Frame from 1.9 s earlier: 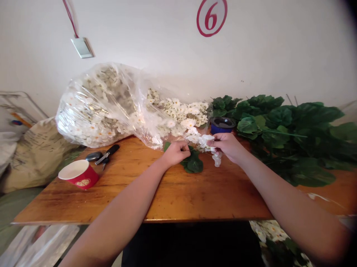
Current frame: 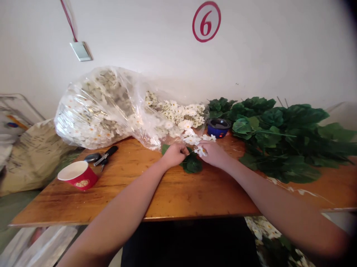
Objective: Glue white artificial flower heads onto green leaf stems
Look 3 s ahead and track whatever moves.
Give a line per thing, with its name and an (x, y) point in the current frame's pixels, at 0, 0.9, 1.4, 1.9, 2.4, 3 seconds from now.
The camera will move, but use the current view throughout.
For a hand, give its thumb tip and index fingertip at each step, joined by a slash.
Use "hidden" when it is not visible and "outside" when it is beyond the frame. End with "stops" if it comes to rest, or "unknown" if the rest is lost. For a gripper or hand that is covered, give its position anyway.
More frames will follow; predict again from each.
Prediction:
leafy stem with white flowers: (190, 154) (193, 151) (193, 152) (192, 151) (183, 128) (174, 122)
white flower cluster: (202, 148) (202, 144) (202, 141) (200, 141) hidden hidden
left hand: (184, 156)/(188, 156) (193, 153)/(185, 155) (191, 153)/(183, 157) (190, 150)/(184, 155) (179, 132)/(176, 134) (174, 131)/(171, 129)

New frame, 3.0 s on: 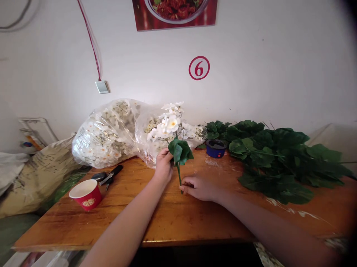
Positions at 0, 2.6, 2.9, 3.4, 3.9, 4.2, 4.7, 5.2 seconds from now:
leafy stem with white flowers: (177, 144) (169, 127) (174, 129) (241, 85) hidden hidden hidden hidden
green leaf stem: (242, 147) (242, 147) (242, 147) (242, 147) (242, 147) (242, 147) (247, 147) (263, 132)
left hand: (177, 152)/(174, 150) (182, 165)/(182, 167) stops
right hand: (182, 188)/(185, 192) (192, 178)/(193, 186) (191, 175)/(192, 182) (215, 162)/(212, 164) (243, 146)/(240, 131) (252, 140)/(261, 139) (268, 147)/(273, 147) (285, 137)/(284, 134)

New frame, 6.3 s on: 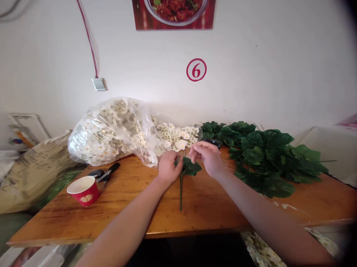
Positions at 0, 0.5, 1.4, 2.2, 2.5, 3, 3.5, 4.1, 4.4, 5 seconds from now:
white flower cluster: hidden (184, 139) (176, 154) (210, 130) (213, 135) (214, 136) (209, 144) (207, 159) stops
left hand: (180, 158)/(180, 158) (186, 170)/(187, 170) (176, 158)/(178, 157) (185, 159)/(182, 158) (191, 165)/(187, 163) (185, 166)/(183, 168) (186, 167)/(187, 168) (190, 169)/(189, 172) (190, 169)/(190, 171) unknown
right hand: (192, 147)/(188, 150) (182, 144)/(181, 145) (179, 163)/(179, 144) (209, 131)/(210, 131) (213, 137)/(214, 136) (215, 137)/(214, 137) (207, 144)/(210, 145) (206, 159)/(208, 159) stops

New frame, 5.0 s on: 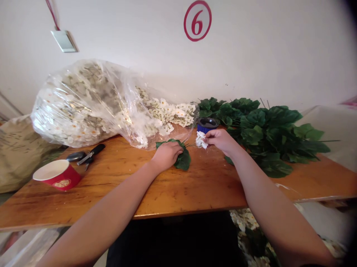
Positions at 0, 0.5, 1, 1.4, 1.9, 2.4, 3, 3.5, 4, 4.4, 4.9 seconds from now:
green leaf stem: (177, 155) (177, 155) (177, 155) (176, 156) (175, 156) (178, 158) (178, 163) (176, 164) (175, 164) stops
white flower cluster: (201, 139) (202, 139) (198, 139) (197, 141) (193, 143) (196, 140) (197, 145) (193, 145) (192, 145) (182, 142) (183, 143)
right hand: (201, 141)/(204, 141) (201, 140)/(205, 140) (200, 141)/(200, 138) (193, 149)/(196, 147) (188, 150)/(194, 152) (190, 148)/(194, 147) (193, 152)/(195, 152) (188, 151)/(192, 151) (187, 151)/(190, 152) (180, 134)/(182, 124) (171, 133)/(164, 130)

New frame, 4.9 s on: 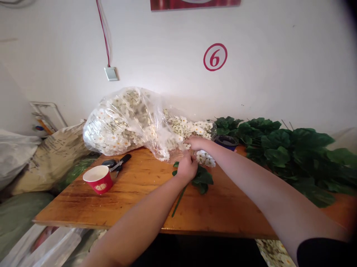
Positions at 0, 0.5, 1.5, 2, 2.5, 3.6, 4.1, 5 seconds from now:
white flower cluster: (189, 139) (191, 143) (196, 154) (193, 158) (193, 154) (233, 135) (233, 136) (220, 149)
left hand: (194, 160)/(195, 160) (195, 160)/(196, 159) (195, 157)/(198, 156) (193, 159)/(195, 160) (191, 158)/(194, 161) (195, 160)/(193, 155) (195, 159)/(196, 159) (201, 160)/(202, 158)

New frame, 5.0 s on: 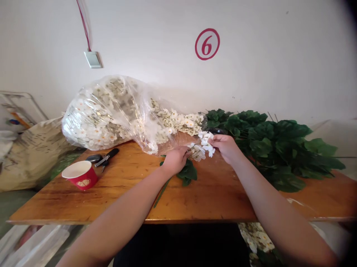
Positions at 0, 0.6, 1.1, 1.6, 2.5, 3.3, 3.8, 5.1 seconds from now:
green leaf stem: (182, 171) (184, 171) (184, 172) (184, 171) (185, 173) (184, 177) (184, 178) (193, 172)
white flower cluster: (196, 152) (199, 153) (199, 153) (199, 152) (201, 154) (202, 160) (202, 163) (193, 150)
left hand: (189, 153)/(191, 151) (190, 154)/(192, 152) (190, 154)/(192, 151) (191, 154)/(192, 152) (194, 156)/(194, 155) (194, 156)/(191, 161) (194, 157)/(191, 162) (199, 157)/(191, 149)
right hand: (208, 140)/(211, 143) (210, 141)/(213, 143) (211, 140)/(214, 143) (211, 140)/(215, 143) (211, 142)/(208, 142) (199, 148)/(201, 151) (197, 150)/(200, 151) (199, 145)/(199, 140)

